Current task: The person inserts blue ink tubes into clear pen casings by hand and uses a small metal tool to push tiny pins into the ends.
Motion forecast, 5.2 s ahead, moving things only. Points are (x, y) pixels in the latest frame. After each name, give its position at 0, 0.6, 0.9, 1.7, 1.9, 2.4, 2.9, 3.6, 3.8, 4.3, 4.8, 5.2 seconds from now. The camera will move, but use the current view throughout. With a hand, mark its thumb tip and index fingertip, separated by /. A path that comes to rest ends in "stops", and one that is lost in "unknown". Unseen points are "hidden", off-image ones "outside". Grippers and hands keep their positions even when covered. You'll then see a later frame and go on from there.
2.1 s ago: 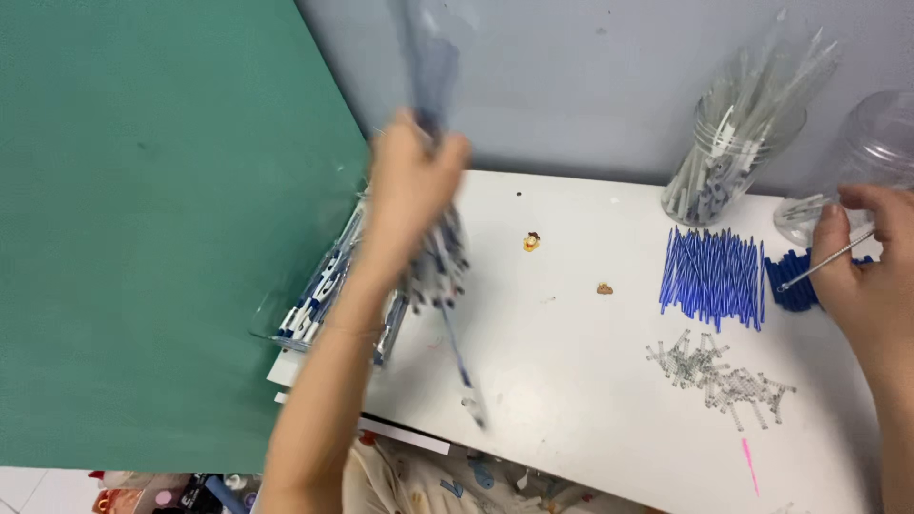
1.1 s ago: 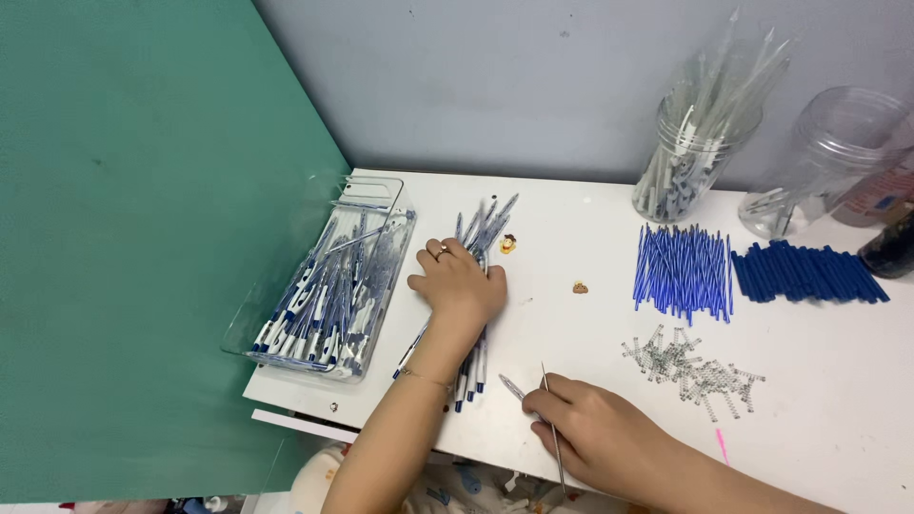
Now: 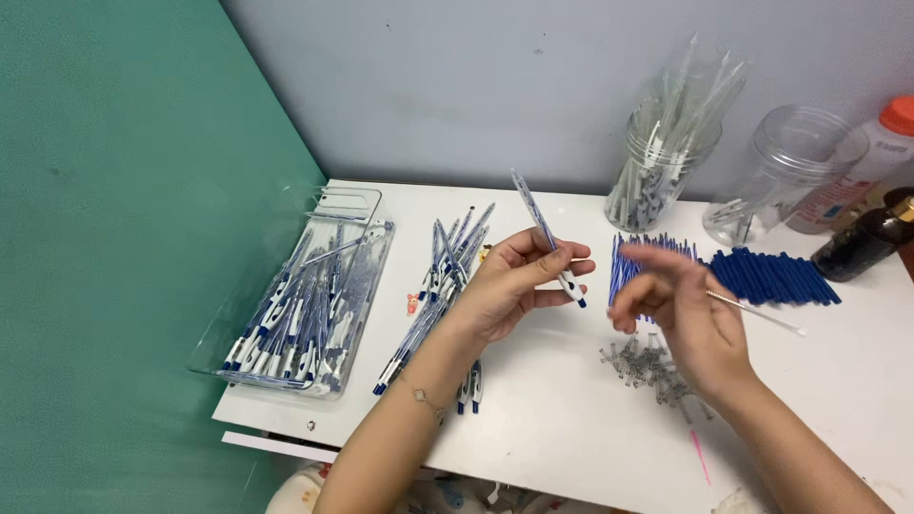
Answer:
thin metal tool: (745, 308) (695, 307) (687, 308) (630, 335) (622, 340) (616, 353) (629, 333) (639, 335) (646, 332) (642, 334) (632, 334) (628, 339)
clear pen casing with white clip: (548, 240) (575, 264) (578, 264) (555, 239) (537, 232) (536, 239) (561, 234) (562, 238) (561, 236) (562, 237) (545, 233) (561, 238)
left hand: (567, 255)/(563, 256) (588, 281)/(595, 277) (594, 288)/(589, 287) (573, 249)/(571, 253) (549, 231)/(556, 246) (570, 247)/(557, 252) (575, 243)/(585, 244) (580, 255)/(582, 253) (579, 252)/(584, 253) (580, 255)/(583, 252) (572, 247)/(566, 247) (586, 255)/(579, 259)
right hand: (696, 269)/(622, 250) (620, 297)/(612, 296) (614, 292)/(606, 294) (582, 306)/(582, 293) (584, 315)/(573, 314) (585, 305)/(584, 306) (580, 319)/(567, 311) (581, 312)/(581, 309) (589, 298)/(575, 310) (583, 305)/(574, 314) (579, 312)/(581, 303) (586, 313)/(568, 298)

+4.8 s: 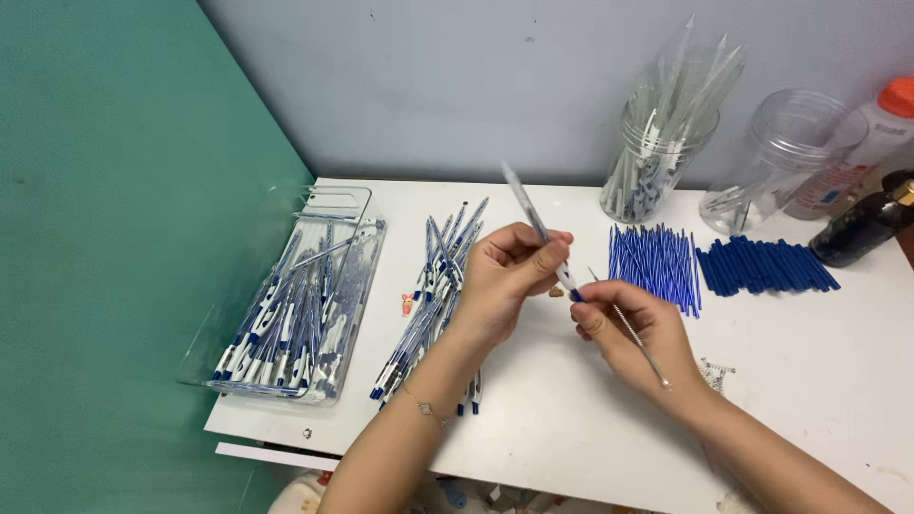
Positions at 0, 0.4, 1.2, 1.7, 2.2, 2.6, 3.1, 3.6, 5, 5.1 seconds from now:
thin metal tool: (630, 328) (625, 334) (642, 325) (718, 282) (722, 267) (719, 270) hidden hidden (893, 193) (905, 205)
clear pen casing with white clip: (538, 228) (555, 233) (467, 218) (540, 245) (630, 301) (611, 281) (608, 281) (592, 262) hidden hidden
blue ink tube: hidden hidden (574, 267) (664, 213) (685, 192) (688, 200) hidden hidden hidden hidden
left hand: (566, 242)/(560, 242) (581, 250)/(574, 255) (476, 196)/(484, 196) (579, 279)/(566, 258) (624, 329)/(622, 330) (622, 301)/(616, 315) (621, 302)/(611, 314) (602, 285)/(595, 276) (468, 287)/(471, 274) (464, 289)/(467, 269)
right hand: (575, 308)/(577, 298) (582, 309)/(563, 294) (597, 302)/(583, 300) (667, 239)/(650, 237) (673, 224)/(661, 217) (661, 235)/(645, 245) (672, 259)/(679, 284) (730, 233)/(731, 229) (900, 141)/outside outside

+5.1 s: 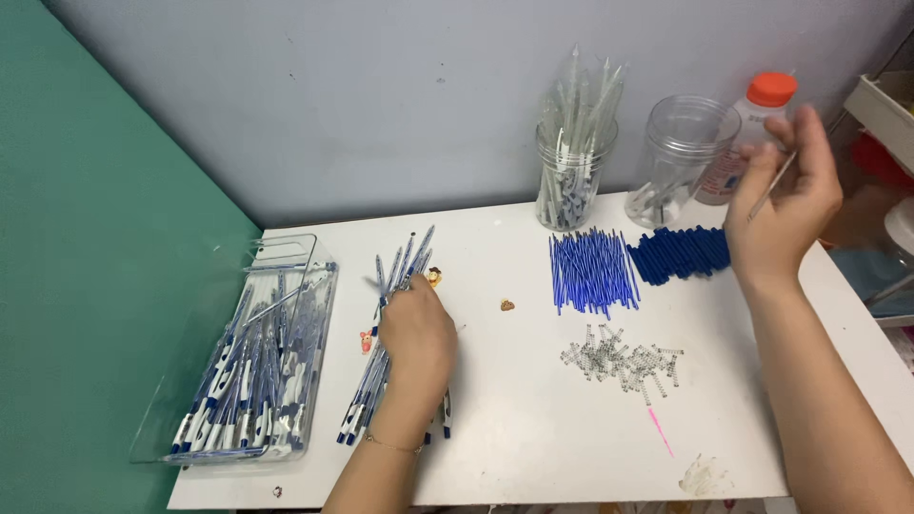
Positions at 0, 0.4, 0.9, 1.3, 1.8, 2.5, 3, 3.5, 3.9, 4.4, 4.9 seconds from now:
thin metal tool: (771, 186) (684, 244) (623, 292) (623, 302) (647, 284) (579, 332) (586, 340) (577, 336) (578, 334) (585, 325) (655, 268)
clear pen casing with white clip: (393, 290) (502, 236) (525, 238) (531, 241) (517, 247) (472, 234) (485, 241) (491, 238) (460, 218) (378, 216) (586, 320)
blue ink tube: hidden hidden hidden hidden hidden hidden hidden hidden (513, 291) (512, 280) (609, 195)
left hand: (419, 318)/(419, 298) (487, 261)/(474, 239) (545, 298)/(537, 261) (548, 307)/(537, 270) (540, 294)/(526, 258) (512, 272)/(501, 253) (526, 280)/(515, 263) (536, 286)/(518, 267) (503, 261)/(489, 243) (427, 242)/(424, 233) (564, 377)/(560, 338)
right hand: (769, 144)/(802, 108) (629, 225)/(600, 220) (561, 280)/(565, 280) (557, 281)/(561, 286) (569, 272)/(562, 268) (527, 309)/(525, 310) (532, 308)/(530, 308) (533, 309)/(521, 303) (525, 318)/(512, 305) (534, 305)/(523, 304) (612, 222)/(600, 224)

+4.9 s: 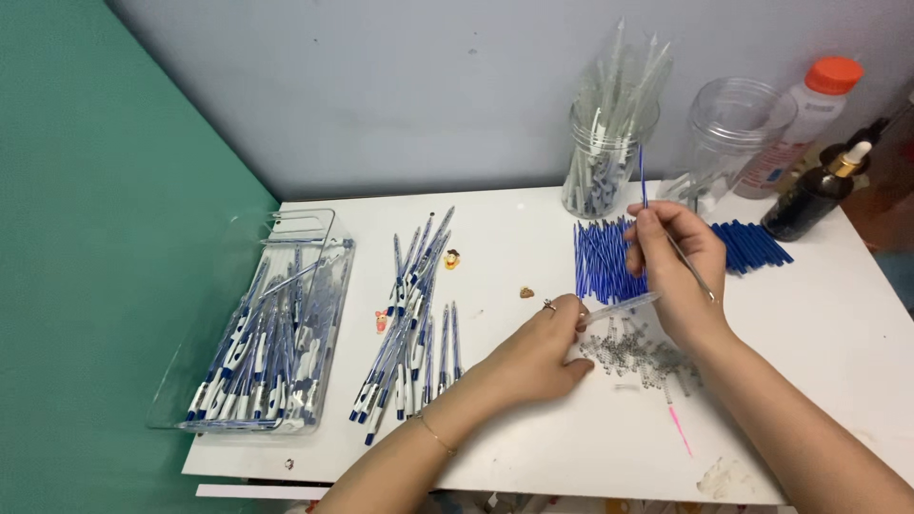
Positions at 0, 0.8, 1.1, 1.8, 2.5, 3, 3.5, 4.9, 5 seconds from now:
thin metal tool: (685, 261) (688, 245) (687, 248) (642, 284) hidden hidden (728, 246) (903, 145) (863, 123)
clear pen casing with white clip: (607, 311) (688, 462) (675, 474) (584, 290) (601, 297) (639, 387) (681, 485) (804, 88) (785, 95)
blue ink tube: (643, 181) (621, 223) (610, 223) hidden hidden hidden hidden hidden hidden
left hand: (579, 368)/(578, 328) (650, 418)/(636, 409) (647, 423)/(677, 430) (609, 325)/(574, 325) (608, 331)/(585, 333) (703, 477)/(742, 477) (665, 437)/(682, 440) (526, 291)/(494, 285) (477, 308)/(442, 295)
right hand: (644, 210)/(629, 212) (639, 246)/(638, 245) (625, 244)/(619, 241) (590, 255)/(585, 252) (621, 260)/(630, 267) (724, 208)/(722, 202) (724, 229)/(731, 216) (882, 60)/(894, 60) (836, 59)/(847, 57)

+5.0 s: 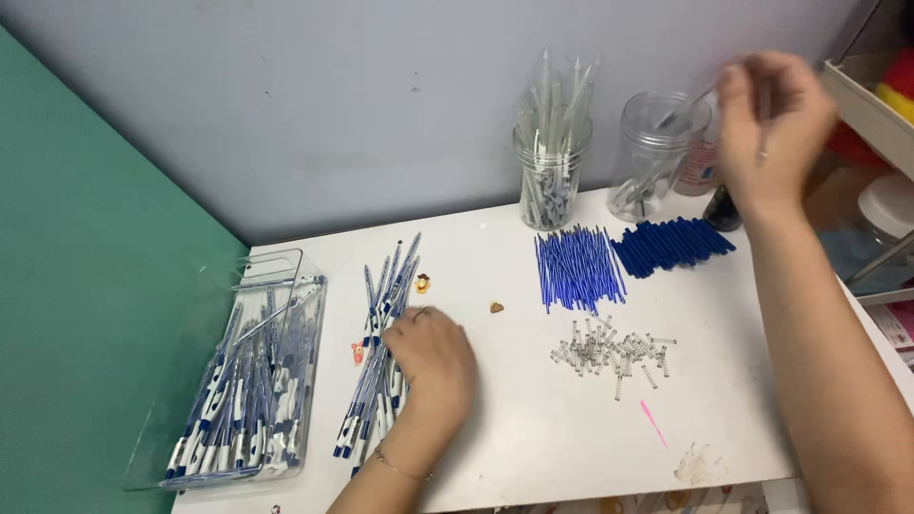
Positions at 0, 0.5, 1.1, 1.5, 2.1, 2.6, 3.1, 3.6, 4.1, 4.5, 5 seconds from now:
thin metal tool: (764, 121) (722, 185) (590, 264) (552, 273) (547, 274) (570, 313) (558, 326) (560, 336) (580, 302) (608, 277) (643, 246)
clear pen casing with white clip: hidden hidden (472, 296) (476, 300) (484, 304) (447, 287) (422, 278) (436, 283) (447, 296) (491, 311) (544, 329)
blue ink tube: hidden hidden hidden hidden hidden hidden hidden (494, 306) (511, 285) (541, 249) (577, 205)
dark blue pen plunger: hidden hidden (522, 347) (527, 346) (534, 350) (508, 315) (498, 306) hidden hidden hidden hidden
left hand: (453, 328)/(418, 319) (422, 341)/(433, 342) (444, 267)/(423, 244) (445, 270)/(423, 251) (456, 274)/(434, 255) (408, 261)/(382, 250) (384, 255)/(353, 251) (393, 253)/(363, 249) (465, 258)/(459, 235) (526, 317)/(544, 310) (578, 343)/(573, 337)
right hand: (732, 69)/(740, 67) (694, 141)/(689, 117) (539, 270)/(527, 282) (528, 280)/(514, 297) (519, 287)/(511, 299) (513, 295)/(502, 296) (502, 319)/(505, 307) (500, 314)/(493, 321) (524, 294)/(518, 303) (599, 204)/(584, 223) (581, 216)/(564, 220)

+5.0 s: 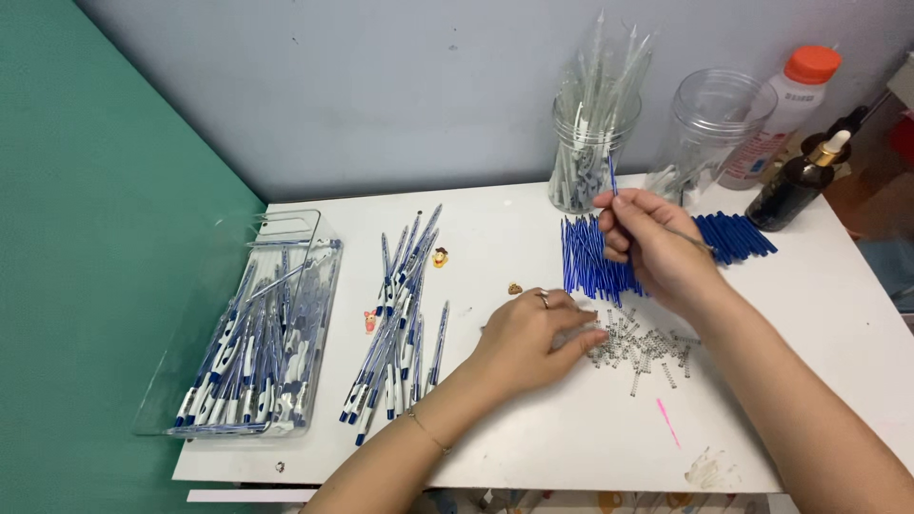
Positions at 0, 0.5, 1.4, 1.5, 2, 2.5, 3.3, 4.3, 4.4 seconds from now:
thin metal tool: (678, 236) (671, 230) (645, 254) (642, 257) (718, 224) (676, 246) (603, 283) (807, 176) (785, 196)
clear pen casing with white clip: (564, 311) (535, 278) (533, 314) (533, 307) (514, 295) (514, 278) (543, 271) hidden hidden
clear pen casing with white clip: (437, 350) (437, 350) (437, 350) (437, 350) (437, 350) (437, 350) (437, 350) (489, 247) (495, 243)
blue ink tube: (613, 186) (595, 220) (566, 277) (554, 277) (547, 284) (556, 264) hidden (561, 268) (561, 268)
dark blue pen plunger: hidden (557, 275) (576, 322) (574, 310) (640, 217) hidden hidden hidden hidden
left hand: (598, 329)/(593, 322) (560, 295)/(549, 307) (561, 335)/(566, 328) (561, 330)/(562, 326) (553, 303)/(547, 308) (573, 287)/(551, 262) (549, 282)/(546, 282) (499, 265)/(487, 237) (511, 260)/(514, 248)
right hand: (615, 198)/(596, 201) (611, 196)/(605, 206) (588, 232)/(583, 252) (577, 245)/(577, 278) (638, 221)/(632, 213) (719, 206)/(722, 217) (548, 262)/(538, 256) (795, 120)/(804, 82) (736, 147)/(718, 117)

